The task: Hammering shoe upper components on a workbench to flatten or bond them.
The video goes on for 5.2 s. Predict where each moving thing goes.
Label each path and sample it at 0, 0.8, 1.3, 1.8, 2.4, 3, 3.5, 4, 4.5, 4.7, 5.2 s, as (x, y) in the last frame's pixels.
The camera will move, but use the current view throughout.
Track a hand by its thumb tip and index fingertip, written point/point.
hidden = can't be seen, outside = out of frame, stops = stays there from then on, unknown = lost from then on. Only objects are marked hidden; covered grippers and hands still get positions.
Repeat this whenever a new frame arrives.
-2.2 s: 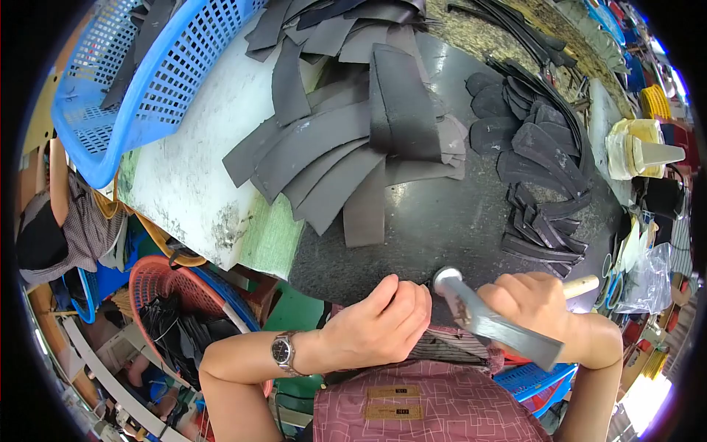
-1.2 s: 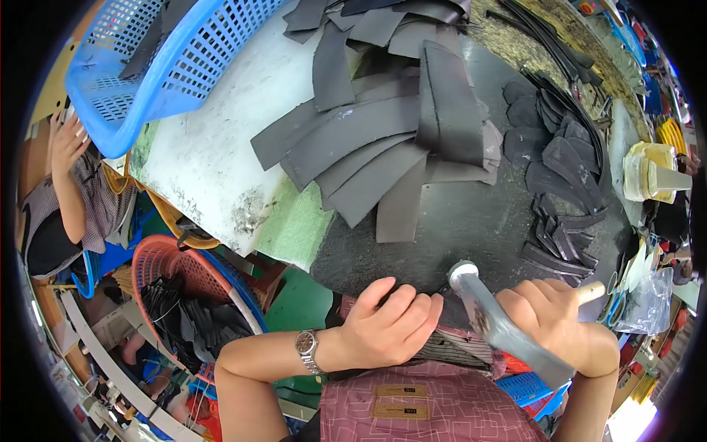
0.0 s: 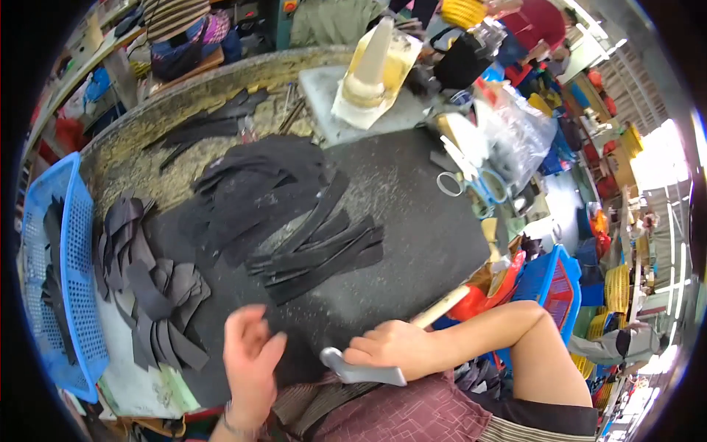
metal hammer with wooden handle: (365, 370) (440, 323) (434, 330) (419, 331) (384, 353) (357, 360) (333, 364) (356, 270) (433, 271) (446, 311) (432, 336)
black shoe upper strip: (296, 356) (319, 342) (383, 331) (364, 335) (336, 343) (337, 335) (323, 339) (334, 272) stops
black shoe upper strip: hidden (269, 206) (269, 206) (269, 206) (269, 206) (269, 206) (269, 206) (269, 206) (337, 282) (355, 330) (374, 331)
left hand: (284, 341)/(259, 311) (372, 339)/(380, 314) (365, 350)/(367, 323) (340, 360)/(343, 333) (313, 365)/(320, 346) (290, 374)/(289, 351) (289, 379)/(286, 355) (315, 301)/(310, 294) (332, 293)/(317, 289) (342, 340)/(342, 327) (354, 343)/(365, 322)
right hand: (366, 368)/(352, 355) (440, 323)/(437, 304) (434, 323)/(430, 309) (414, 331)/(408, 315) (388, 344)/(374, 332) (362, 351)/(342, 338) (336, 355)/(321, 343) (336, 282)/(336, 268) (410, 280)/(417, 266) (433, 318)/(425, 301) (428, 340)/(423, 324)

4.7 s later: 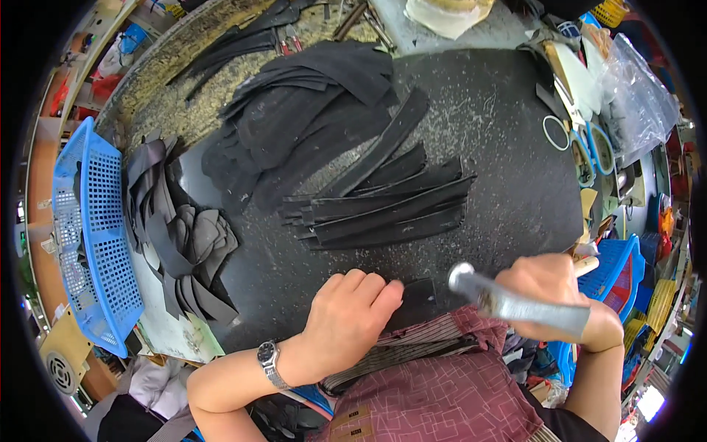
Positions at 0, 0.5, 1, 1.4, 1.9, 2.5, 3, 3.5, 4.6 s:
metal hammer with wooden handle: (517, 306) (491, 331) (491, 320) (470, 326) (440, 334) (400, 347) (360, 356) (352, 348) (360, 344)
black shoe upper strip: (407, 298) (428, 305) (377, 306) (403, 311) (380, 317) (342, 328) (320, 338) stops
left hand: (389, 307)/(392, 294) (402, 314)/(420, 294) (403, 324)/(412, 293) (381, 330)/(389, 301) (355, 338)/(358, 314) (324, 347)/(320, 322) (313, 349)/(304, 331) stops
right hand: (499, 308)/(497, 288) (485, 332)/(486, 313) (486, 312)/(485, 293) (466, 321)/(461, 301) (446, 324)/(431, 309) (409, 334)/(388, 319) (367, 343)/(343, 328) (358, 341)/(330, 322) (369, 340)/(336, 322)

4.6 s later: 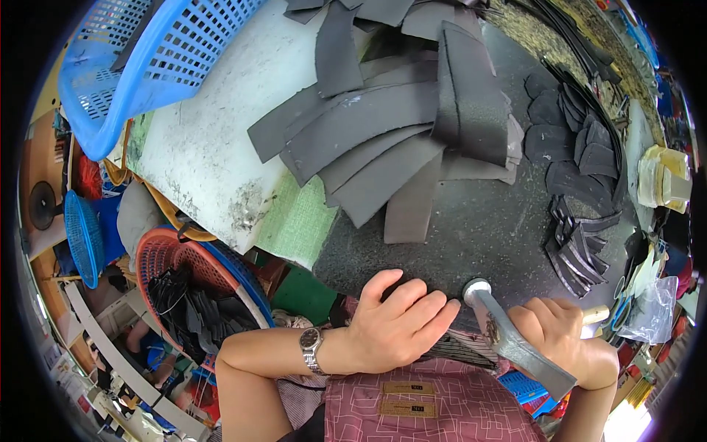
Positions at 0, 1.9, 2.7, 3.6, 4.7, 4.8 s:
metal hammer with wooden handle: (514, 344) (506, 347) (534, 329) (540, 369) (534, 351) (532, 354)
black shoe upper strip: (464, 316) (455, 317) (477, 312) (507, 289) (508, 328) (505, 330)
left hand: (432, 320)/(450, 304) (432, 328)/(440, 316) (448, 329)/(460, 309) (524, 322)/(544, 316) (497, 323)/(518, 316) (493, 325)/(515, 317)
right hand: (511, 341)/(512, 315) (506, 342)/(506, 325) (518, 335)/(526, 317) (534, 369)/(549, 357) (532, 348)/(545, 336) (531, 349)/(543, 337)

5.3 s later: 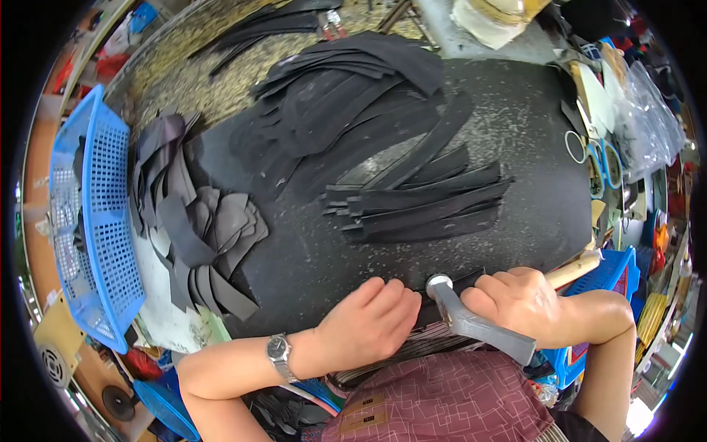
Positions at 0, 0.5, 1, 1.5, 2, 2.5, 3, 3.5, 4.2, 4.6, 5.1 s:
metal hammer with wooden handle: (477, 326) (462, 331) (441, 335) (407, 336) (495, 230) (538, 230) (491, 249) (512, 327) (518, 313) (512, 310) (497, 317)
black shoe upper strip: (425, 307) (403, 314) (385, 320) (406, 308) (417, 230) (423, 239) (429, 209) (429, 196) stops
black shoe upper strip: hidden hidden hidden hidden hidden (401, 76) (428, 100) (453, 295) (373, 309) (380, 307) (433, 303)
pile of folded black strips: (420, 197) (420, 197) (420, 197) (420, 197) (420, 197) (420, 197) (426, 181) (412, 165) stops
left hand: (389, 321)/(411, 298) (369, 335)/(375, 311) (350, 340)/(351, 315) (353, 347)/(355, 322) (390, 253)/(387, 250) (399, 106)/(384, 73) (410, 139)/(405, 117) (430, 296)/(450, 270) (431, 306)/(446, 285) (433, 310)/(447, 281) (404, 325)/(413, 296)
right hand: (480, 315)/(480, 300) (463, 325)/(453, 308) (441, 331)/(423, 310) (412, 332)/(398, 313) (459, 246)/(468, 232) (509, 239)/(524, 228) (463, 257)/(475, 245) (505, 323)/(503, 308) (517, 309)/(514, 291) (516, 301)/(512, 284) (498, 308)/(492, 293)

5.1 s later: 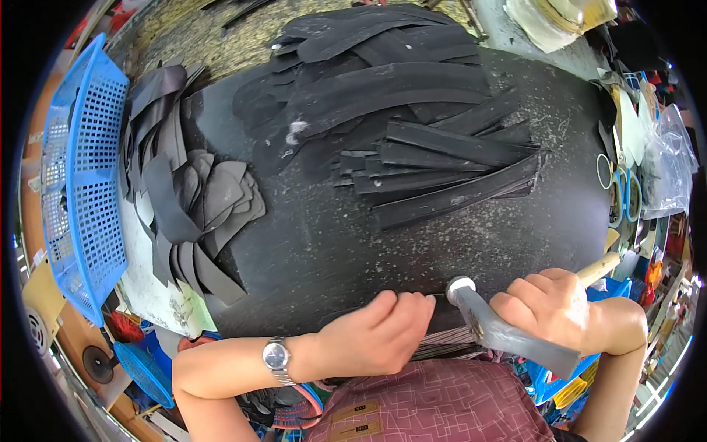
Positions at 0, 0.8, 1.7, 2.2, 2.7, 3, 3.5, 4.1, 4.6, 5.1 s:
metal hammer with wooden handle: (506, 335) (449, 352) (403, 366) (402, 366) (407, 359) (405, 366) (394, 366) (462, 320) (518, 365) (520, 336)
black shoe upper strip: (440, 309) (401, 318) (371, 326) (375, 325) (381, 323) (386, 323) (378, 326) (384, 324) (366, 295) (358, 294)
left hand: (405, 328)/(420, 300) (360, 345)/(365, 318) (334, 346)/(333, 333) (337, 348)/(335, 329) (342, 347)/(343, 335) (349, 340)/(349, 329) (345, 354)/(341, 334) (360, 333)/(348, 317) (467, 297)/(490, 271) (445, 314)/(467, 291)
right hand: (507, 325)/(506, 309) (463, 338)/(449, 321) (413, 354)/(393, 337) (409, 347)/(390, 340) (411, 344)/(386, 333) (416, 346)/(392, 334) (404, 353)/(383, 338) (455, 332)/(439, 309) (502, 358)/(503, 345) (519, 325)/(526, 308)

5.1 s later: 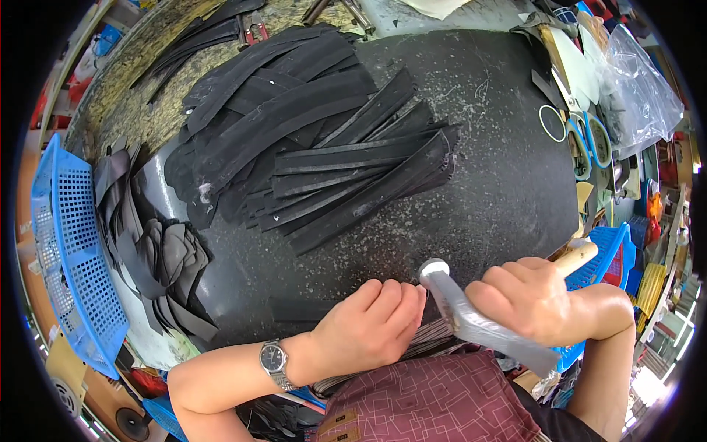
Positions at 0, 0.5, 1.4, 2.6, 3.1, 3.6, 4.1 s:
metal hammer with wooden handle: (484, 328) (470, 332) (400, 347) (314, 357) (436, 264) (439, 271) (481, 333)
black shoe upper strip: (315, 313) (311, 309) (350, 320) (331, 338) (357, 209) (366, 218) (366, 218)
black shoe upper strip: (276, 124) (276, 124) (276, 124) (276, 124) (276, 124) (241, 155) (411, 293)
left hand: (400, 318)/(416, 292) (377, 333)/(383, 306) (315, 348)/(313, 323) (302, 365)/(297, 341) (324, 243)/(322, 230) (245, 146)/(235, 164) (401, 298)/(415, 273)
right hand: (483, 316)/(482, 298) (472, 320)/(466, 303) (404, 335)/(378, 318) (318, 353)/(298, 340) (391, 278)/(398, 261) (408, 284)/(426, 264) (474, 327)/(479, 312)

